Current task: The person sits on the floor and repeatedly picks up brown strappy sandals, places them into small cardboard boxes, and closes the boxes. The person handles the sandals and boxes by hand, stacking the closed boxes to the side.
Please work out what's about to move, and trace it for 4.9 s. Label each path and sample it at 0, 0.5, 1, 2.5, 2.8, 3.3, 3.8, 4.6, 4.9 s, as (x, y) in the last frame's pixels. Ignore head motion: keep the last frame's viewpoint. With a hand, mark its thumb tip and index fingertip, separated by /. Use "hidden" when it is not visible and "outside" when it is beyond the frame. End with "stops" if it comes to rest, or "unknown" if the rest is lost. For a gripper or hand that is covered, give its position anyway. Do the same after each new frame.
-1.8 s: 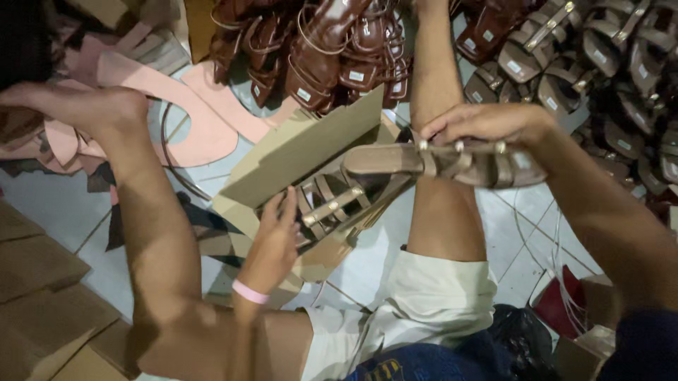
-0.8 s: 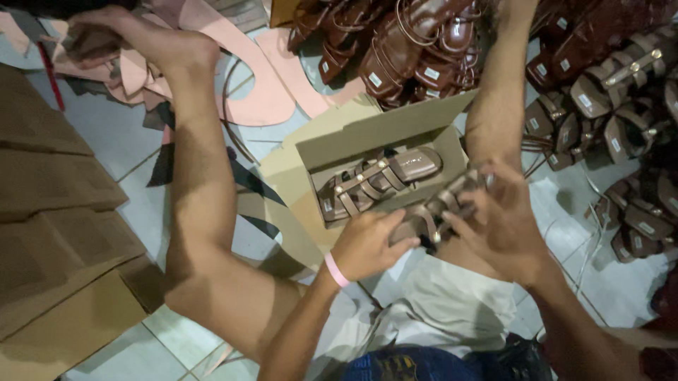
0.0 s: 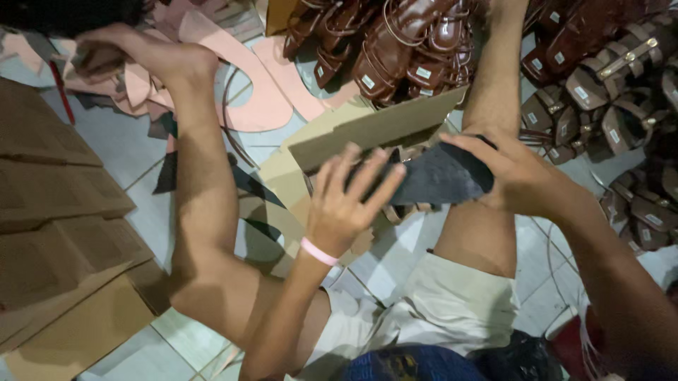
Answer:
brown strappy sandal: (434, 178) (413, 179) (413, 171) (398, 184) (377, 172) (379, 160) (376, 160) (442, 173) (471, 161)
left hand: (368, 192)/(394, 170) (367, 224)/(365, 173) (402, 237)/(402, 186) (388, 203)/(385, 168) (379, 189)/(385, 173) (372, 178)/(374, 164) (378, 184)/(389, 165) (419, 205)/(424, 139) (359, 205)/(357, 166)
right hand: (469, 201)/(446, 141) (470, 186)/(438, 140) (443, 168)/(464, 82) (424, 202)/(436, 162) (460, 185)/(456, 172) (475, 192)/(406, 175) (478, 173)/(388, 151) (528, 156)/(487, 126) (556, 154)/(539, 129)

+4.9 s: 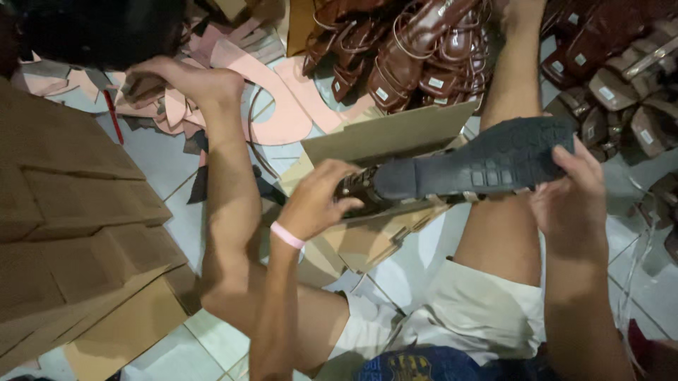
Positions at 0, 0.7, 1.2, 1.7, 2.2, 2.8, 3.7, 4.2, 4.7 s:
brown strappy sandal: (471, 164) (412, 174) (400, 170) (391, 173) (386, 184) (385, 179) (388, 170) hidden hidden
small cardboard shoe box: (390, 167) (397, 172) (390, 167) (389, 165) (388, 176) (387, 168) (385, 161) (378, 176) (379, 171)
left hand: (361, 205)/(358, 168) (352, 219)/(349, 160) (341, 208)/(341, 182) (334, 206)/(335, 185) (324, 223)/(337, 204) (344, 227)/(349, 194) (348, 201)/(309, 163) (353, 220)/(356, 194) (358, 218)/(364, 202)
right hand: (556, 156)/(540, 132) (479, 155)/(484, 124) (460, 181)/(456, 142) (452, 184)/(439, 159) (462, 195)/(439, 165) (446, 199)/(427, 154) (355, 135)/(331, 84) (428, 206)/(384, 190) (429, 200)/(399, 188)

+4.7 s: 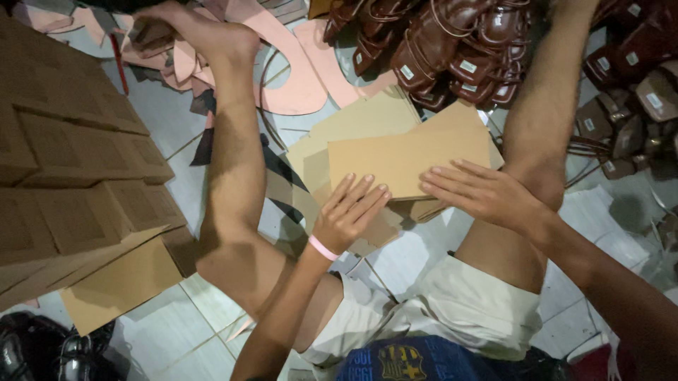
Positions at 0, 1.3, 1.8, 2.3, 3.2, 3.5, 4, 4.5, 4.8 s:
small cardboard shoe box: (408, 162) (170, 338) (144, 354) (138, 366) (150, 322) stops
small cardboard shoe box: hidden (362, 209) (362, 209) (362, 209) (477, 155) (486, 146) (451, 177) (401, 178) (406, 177)
left hand: (376, 206)/(385, 191) (232, 323)/(223, 308) (170, 341)/(160, 350) (171, 348)/(169, 343) (374, 267)/(386, 265) (403, 279)/(422, 261) (409, 292)/(426, 273) (355, 214)/(308, 178) (360, 202)/(357, 175)
right hand: (453, 195)/(423, 179) (310, 359)/(256, 341) (357, 296)/(337, 279) (349, 309)/(332, 292) (441, 252)/(440, 233) (451, 249)/(440, 248) (482, 223)/(470, 204) (429, 204)/(450, 188) (427, 174)/(427, 162)

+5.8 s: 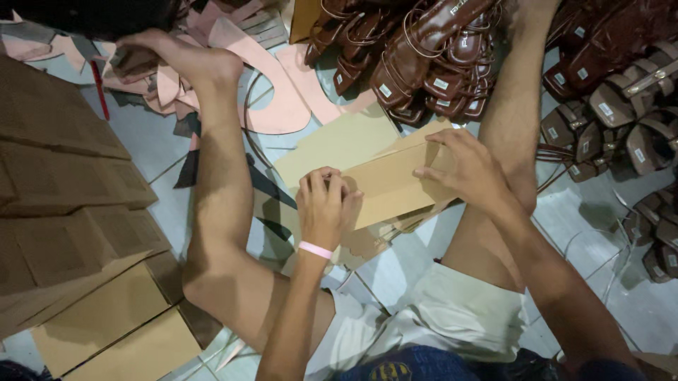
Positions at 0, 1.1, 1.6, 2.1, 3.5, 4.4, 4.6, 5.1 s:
small cardboard shoe box: (392, 182) (362, 200) stops
brown strappy sandal: hidden hidden hidden hidden (492, 248) (294, 254) (308, 254) (328, 260)
brown strappy sandal: hidden hidden hidden hidden (556, 259) (405, 227) (418, 232) (430, 236)
left hand: (357, 196)/(343, 189) (269, 132)/(243, 124) (601, 186)/(561, 154) (626, 157)/(572, 140) (425, 267)/(421, 240) (243, 276)/(250, 254) (256, 284)/(258, 259) (267, 302)/(269, 273)
right hand: (419, 173)/(431, 138) (578, 188)/(581, 185) (576, 170)/(578, 164) (600, 161)/(590, 157) (531, 295)/(534, 250) (464, 205)/(446, 201) (465, 199)/(457, 207) (473, 200)/(471, 214)

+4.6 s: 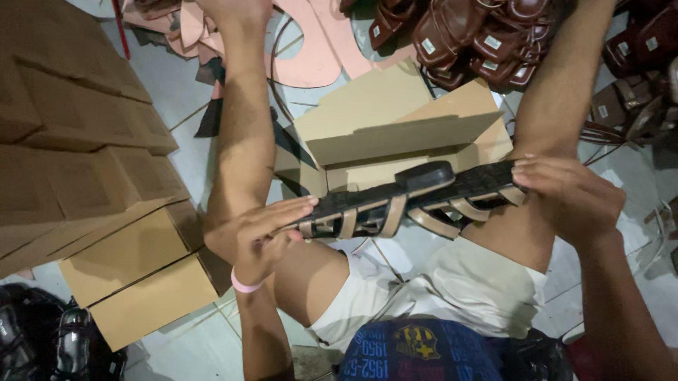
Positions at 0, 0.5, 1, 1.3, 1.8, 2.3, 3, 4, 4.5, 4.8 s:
small cardboard shoe box: (403, 164) (403, 164) (403, 164) (403, 164) (403, 164) (403, 164) (403, 164) (403, 164) (414, 166) (416, 163)
brown strappy sandal: (366, 206) (390, 214) (394, 221) (378, 213) (384, 198) (387, 196) (405, 160) (405, 160) hidden hidden
brown strappy sandal: (471, 199) (488, 203) (483, 213) (472, 199) (469, 188) (514, 187) (500, 208) (423, 172) (416, 177) (420, 172)
left hand: (299, 233)/(306, 208) (311, 250)/(319, 222) (311, 243)/(321, 216) (316, 229)/(326, 187) (310, 206)/(308, 181) (319, 214)/(318, 167) (387, 209)/(396, 164) (363, 193)/(373, 166) (350, 208)/(360, 186) (353, 201)/(371, 179)
right hand: (531, 169)/(522, 176) (545, 170)/(540, 185) (531, 185)/(528, 183) (499, 194)/(476, 180) (499, 184)/(482, 187) (559, 177)/(531, 177) (580, 223)/(563, 201) (482, 179)/(471, 161) (485, 197)/(465, 165) (478, 195)/(463, 158)

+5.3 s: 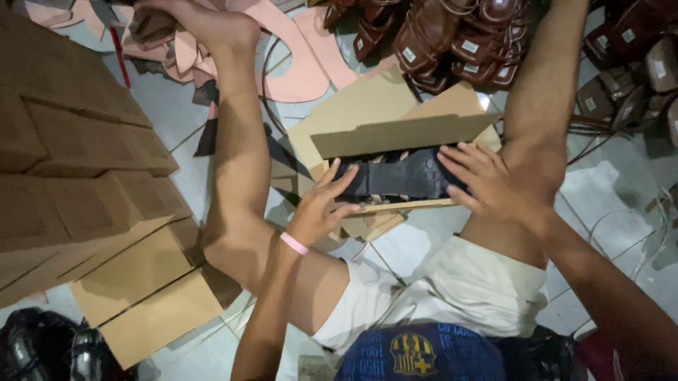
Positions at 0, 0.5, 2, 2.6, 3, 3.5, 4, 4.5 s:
small cardboard shoe box: (400, 166) (392, 177) (395, 192) (267, 362) outside outside outside outside
left hand: (359, 211)/(356, 166) (359, 213)/(324, 163) (361, 222)/(369, 206) (366, 261)/(314, 256) outside outside/(203, 364) (312, 326)/(295, 317) (279, 335)/(276, 331)
right hand: (451, 190)/(444, 154) (381, 156)/(375, 93) (436, 207)/(406, 196) (378, 268)/(352, 218) (363, 223)/(352, 210) (397, 199)/(394, 192) (394, 202)/(390, 196) (389, 209)/(385, 204)

